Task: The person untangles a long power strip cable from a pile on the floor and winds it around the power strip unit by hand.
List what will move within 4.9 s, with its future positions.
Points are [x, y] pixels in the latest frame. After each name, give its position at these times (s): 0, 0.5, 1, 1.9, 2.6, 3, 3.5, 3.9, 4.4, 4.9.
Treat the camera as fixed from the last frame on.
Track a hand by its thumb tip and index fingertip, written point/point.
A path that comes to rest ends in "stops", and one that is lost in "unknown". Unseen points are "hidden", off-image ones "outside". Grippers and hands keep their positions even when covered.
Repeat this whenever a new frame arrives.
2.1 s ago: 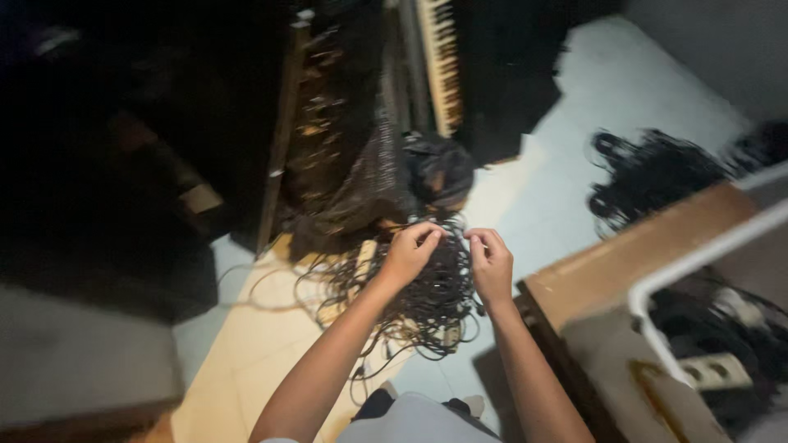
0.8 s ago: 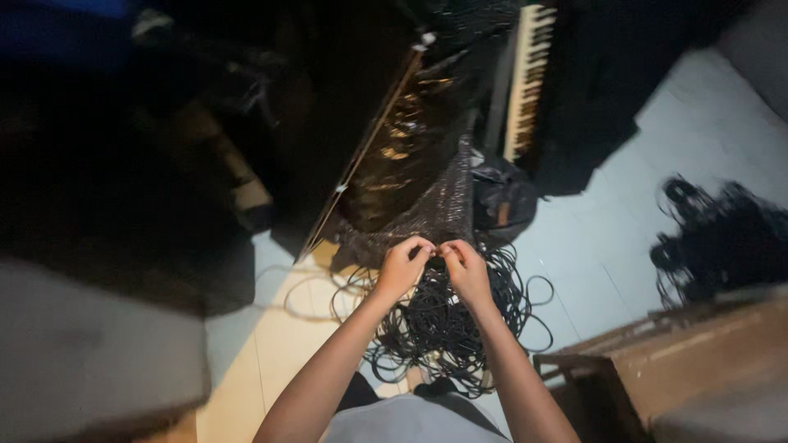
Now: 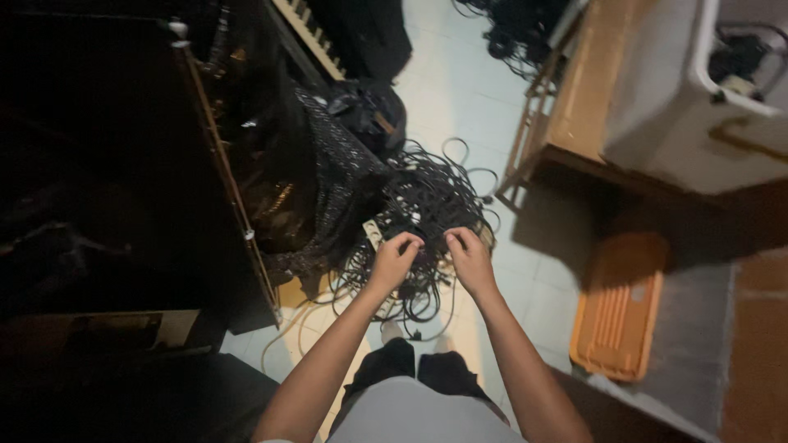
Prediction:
white power strip with long black cable: hidden hidden hidden [401, 282] [396, 284] [399, 286] [395, 296] [396, 300] [404, 290] [412, 295]
left hand: [420, 238]/[424, 238] [425, 259]/[424, 243] [392, 296]/[393, 288] [400, 276]/[383, 262] [395, 260]/[389, 258] [394, 236]/[396, 233] [368, 255]/[371, 255] [388, 265]/[392, 260] [396, 254]/[396, 249] [406, 267]/[406, 262]
right hand: [448, 233]/[445, 232] [470, 267]/[469, 256] [448, 304]/[452, 290] [401, 279]/[411, 258] [389, 284]/[394, 281] [403, 270]/[403, 281] [399, 294]/[403, 276] [385, 281]/[385, 269] [380, 282]/[384, 262] [385, 270]/[386, 259]

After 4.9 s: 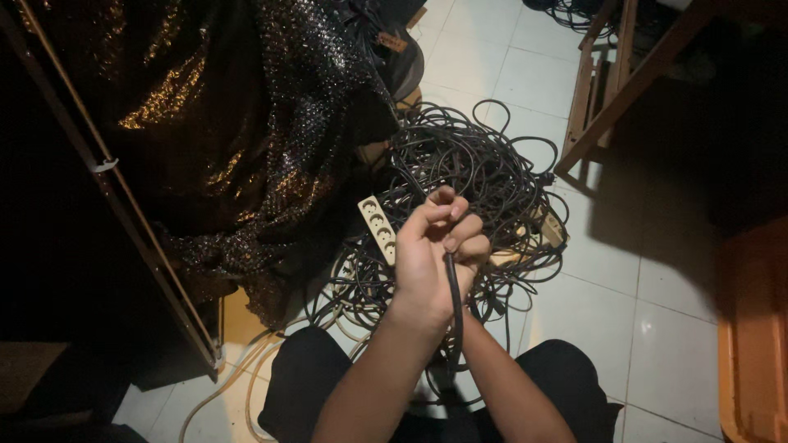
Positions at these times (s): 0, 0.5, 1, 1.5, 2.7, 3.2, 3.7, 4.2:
white power strip with long black cable: [453, 289] [443, 261] [453, 244] [459, 186] hidden hidden hidden hidden
left hand: [443, 209]/[443, 198] [446, 230]/[398, 190] [475, 231]/[478, 243] [500, 101]/[485, 141] unknown
right hand: [393, 255]/[395, 239] [427, 218]/[427, 228] [472, 159]/[465, 200] [437, 211]/[427, 189] unknown

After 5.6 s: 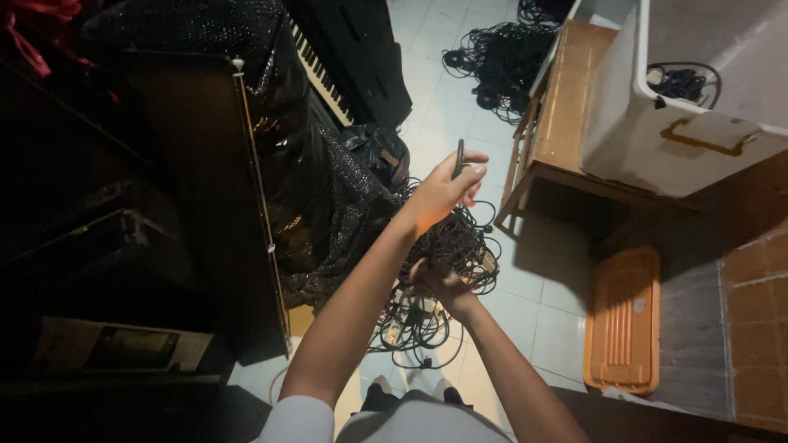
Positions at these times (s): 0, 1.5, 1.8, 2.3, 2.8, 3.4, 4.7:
white power strip with long black cable: [443, 240] [453, 226] [435, 244] [451, 235] [482, 214] [448, 237] [444, 213]
left hand: [481, 167]/[489, 162] [448, 227]/[458, 236] [451, 196]/[465, 205] [445, 217]/[458, 217] [457, 265]/[467, 273] [467, 194]/[478, 184] [453, 184]/[460, 166]
right hand: [416, 258]/[406, 271] [464, 197]/[439, 198] [417, 269]/[402, 278] [440, 245]/[436, 251] [541, 124]/[520, 131] [406, 261]/[402, 262] [422, 238]/[412, 242]

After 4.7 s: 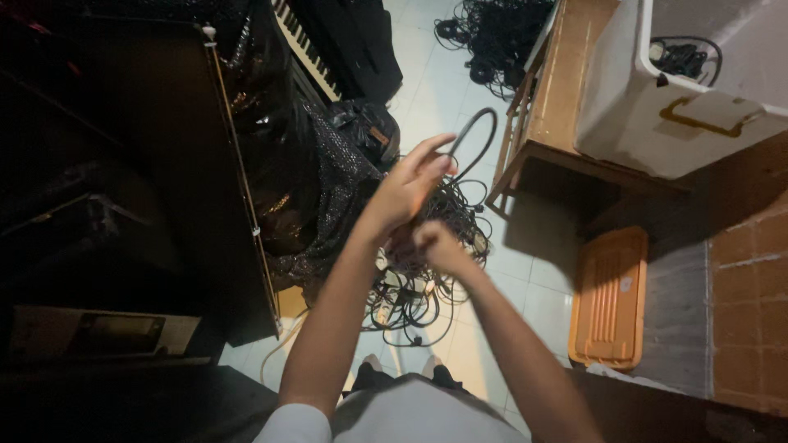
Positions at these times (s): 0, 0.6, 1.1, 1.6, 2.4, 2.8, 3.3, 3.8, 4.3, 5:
white power strip with long black cable: [433, 197] [397, 182] [421, 223] [432, 234] [434, 220] [428, 195] [399, 270] [422, 284] [448, 322] [484, 261]
left hand: [443, 167]/[451, 147] [404, 186]/[406, 210] [457, 193]/[448, 141] [445, 271]/[434, 242] [467, 191]/[472, 169] [430, 237]/[425, 210] [412, 172]/[423, 193] [446, 292]/[454, 246] [413, 198]/[422, 239] [368, 185]/[383, 213]
right hand: [411, 222]/[401, 226] [451, 178]/[452, 145] [390, 243]/[381, 255] [449, 182]/[445, 190] [388, 247]/[384, 242] [510, 135]/[484, 142] [426, 206]/[412, 203] [470, 179]/[457, 195] [439, 227]/[415, 244] [510, 298]/[467, 248]

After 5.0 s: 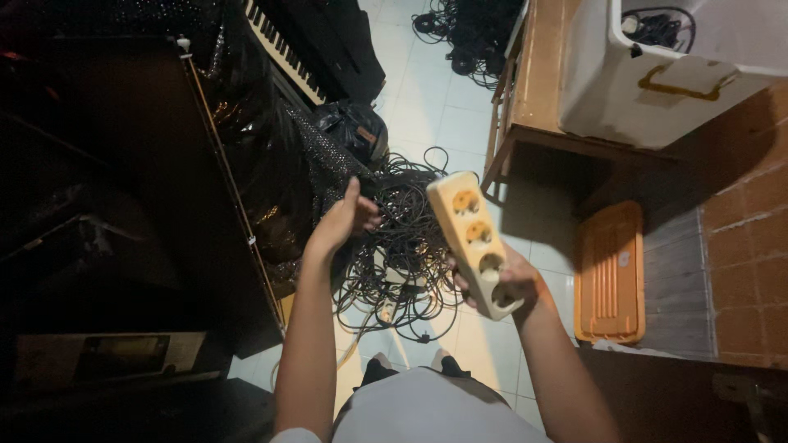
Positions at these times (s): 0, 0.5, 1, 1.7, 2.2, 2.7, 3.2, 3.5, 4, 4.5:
white power strip with long black cable: [475, 244] [463, 201] [448, 259] [438, 262] [465, 194] [427, 277] [455, 208] [475, 169] [437, 285] [465, 190]
left hand: [356, 181]/[374, 209] [454, 238]/[459, 231] [443, 265]/[435, 261] [446, 247]/[447, 248] [431, 267]/[432, 257] [441, 241]/[433, 223] [460, 229]/[470, 223] [447, 235]/[445, 245] [423, 212]/[423, 204] [436, 216]/[441, 212]
right hand: [504, 277]/[458, 233] [498, 245]/[474, 193] [454, 276]/[446, 257] [483, 296]/[454, 263] [472, 227]/[487, 202] [463, 293]/[434, 259] [490, 244]/[487, 209] [485, 213]/[505, 182] [462, 298]/[446, 268] [494, 232]/[497, 201]

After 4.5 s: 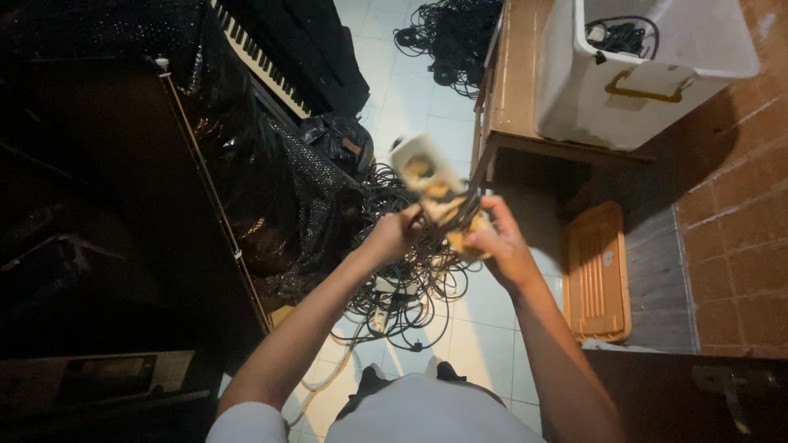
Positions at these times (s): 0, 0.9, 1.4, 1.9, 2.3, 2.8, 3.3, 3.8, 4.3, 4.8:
white power strip with long black cable: [443, 197] [433, 284] [452, 199] [447, 256] [434, 276] [474, 190] [461, 207] [436, 266] [456, 216] [486, 198]
left hand: [417, 223]/[422, 220] [400, 217]/[405, 204] [413, 236]/[413, 239] [412, 245]/[408, 238] [409, 229]/[420, 225] [416, 246]/[409, 250] [423, 225]/[431, 218] [441, 222]/[449, 212] [431, 243]/[432, 244] [419, 248]/[411, 238]
right hand: [472, 236]/[473, 206] [480, 294]/[457, 268] [479, 235]/[478, 211] [469, 271]/[465, 240] [486, 290]/[459, 260] [496, 229]/[493, 205] [484, 236]/[488, 210] [486, 272]/[459, 251] [501, 253]/[481, 210] [501, 225]/[511, 199]

